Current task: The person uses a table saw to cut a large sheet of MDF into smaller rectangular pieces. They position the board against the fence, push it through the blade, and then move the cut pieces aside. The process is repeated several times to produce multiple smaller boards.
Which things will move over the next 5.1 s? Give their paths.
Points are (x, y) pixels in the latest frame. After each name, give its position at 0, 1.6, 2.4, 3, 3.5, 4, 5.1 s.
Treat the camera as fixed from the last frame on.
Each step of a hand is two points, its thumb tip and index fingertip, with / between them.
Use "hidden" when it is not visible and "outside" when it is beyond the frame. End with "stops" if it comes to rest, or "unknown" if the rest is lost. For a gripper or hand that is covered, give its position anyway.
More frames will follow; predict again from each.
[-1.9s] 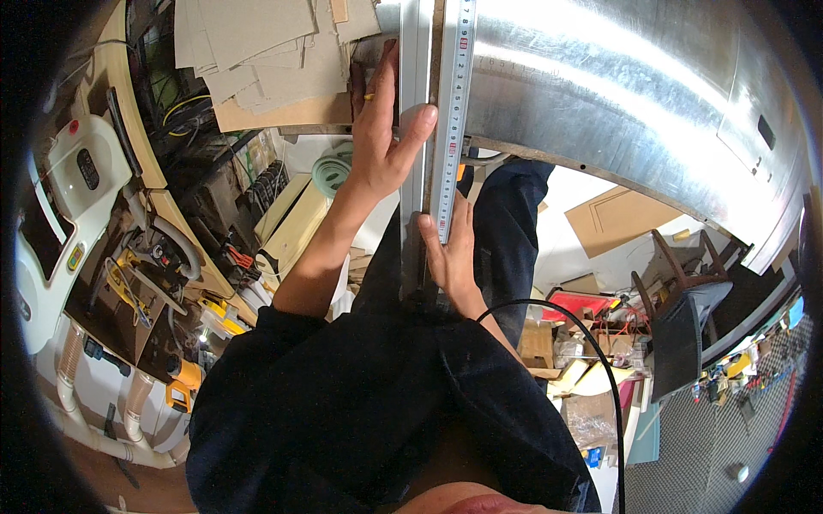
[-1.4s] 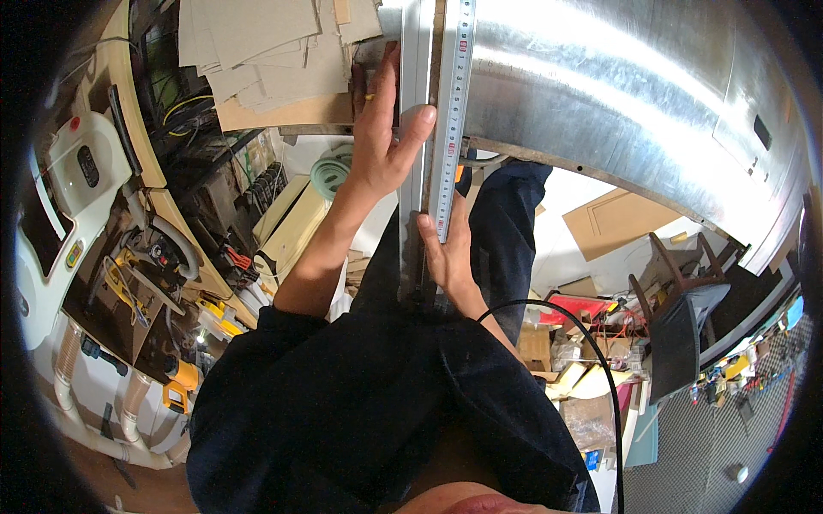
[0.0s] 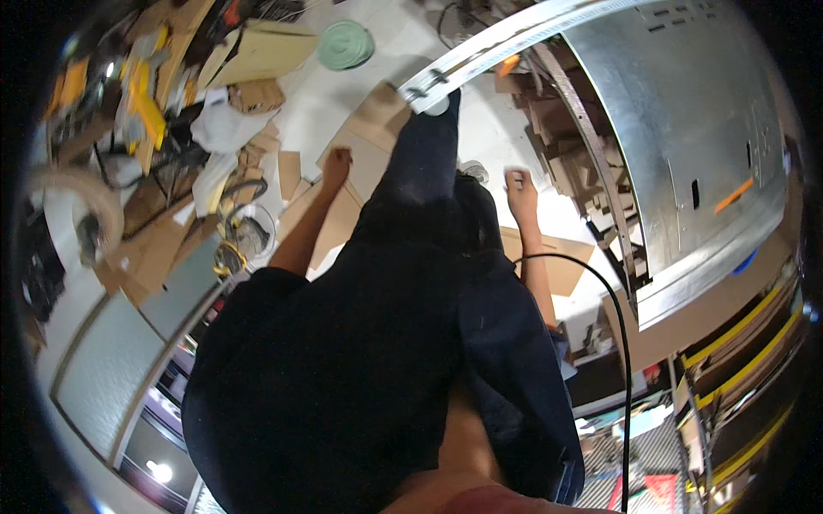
left hand: (352, 152)/(354, 153) (365, 283)/(365, 282) (411, 262)/(410, 259) (393, 267)/(394, 265) (383, 283)/(383, 281) (392, 262)/(391, 261) (616, 329)/(624, 327)
right hand: (509, 174)/(514, 174) (468, 296)/(472, 295) (463, 335)/(460, 335) (479, 300)/(481, 300) (461, 251)/(467, 247) (506, 270)/(506, 266) (582, 350)/(576, 346)

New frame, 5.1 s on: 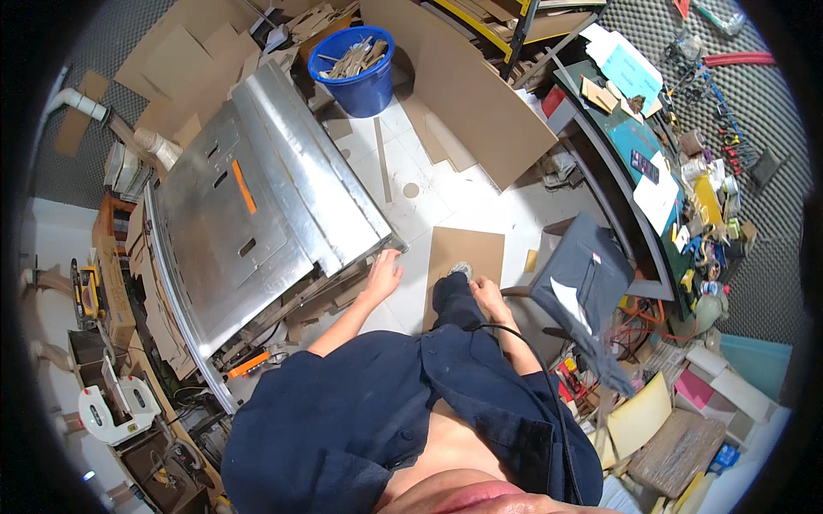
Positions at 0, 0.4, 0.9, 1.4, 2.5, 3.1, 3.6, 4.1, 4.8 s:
large MDF sheet: (401, 28) (401, 28) (401, 28) (401, 28) (411, 5) (418, 26) (434, 30) (436, 23) outside
left hand: (400, 268)/(398, 255) (415, 227)/(412, 220) (427, 140)/(423, 140) (425, 75)/(422, 72) (425, 43)/(429, 34) (392, 36)/(379, 39) (401, 29)/(402, 34) (395, 20)/(396, 22) outside
right hand: (470, 282)/(475, 285) (486, 185)/(489, 189) (511, 115)/(515, 119) (500, 73)/(504, 73) (470, 83)/(476, 87) (473, 93)/(486, 106) (497, 112)/(493, 113) (495, 85)/(490, 89) outside/(554, 2)

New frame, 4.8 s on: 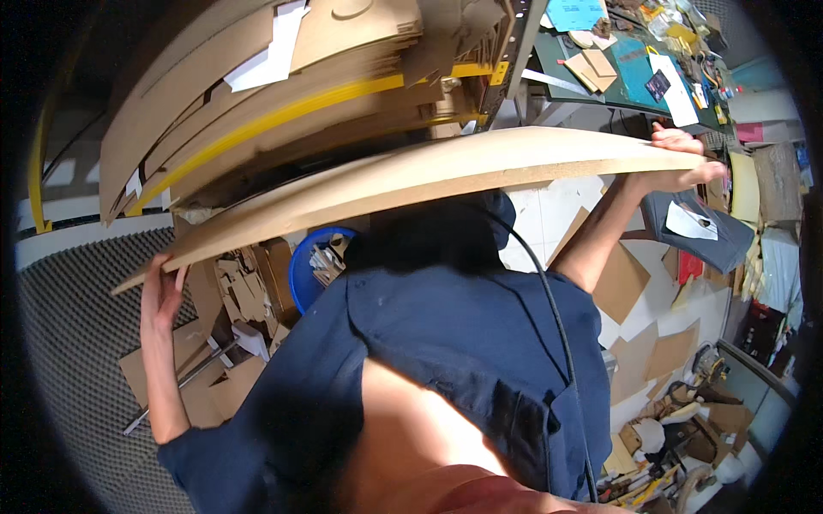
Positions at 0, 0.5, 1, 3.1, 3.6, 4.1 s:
large MDF sheet: (418, 176) (509, 209) (561, 272) (571, 472) (557, 453) (660, 357)
left hand: (162, 254)/(167, 255) (189, 307)/(194, 301) (315, 297)/(318, 299) (726, 370)/(722, 375) (721, 403)/(713, 406) (710, 414)/(705, 413)

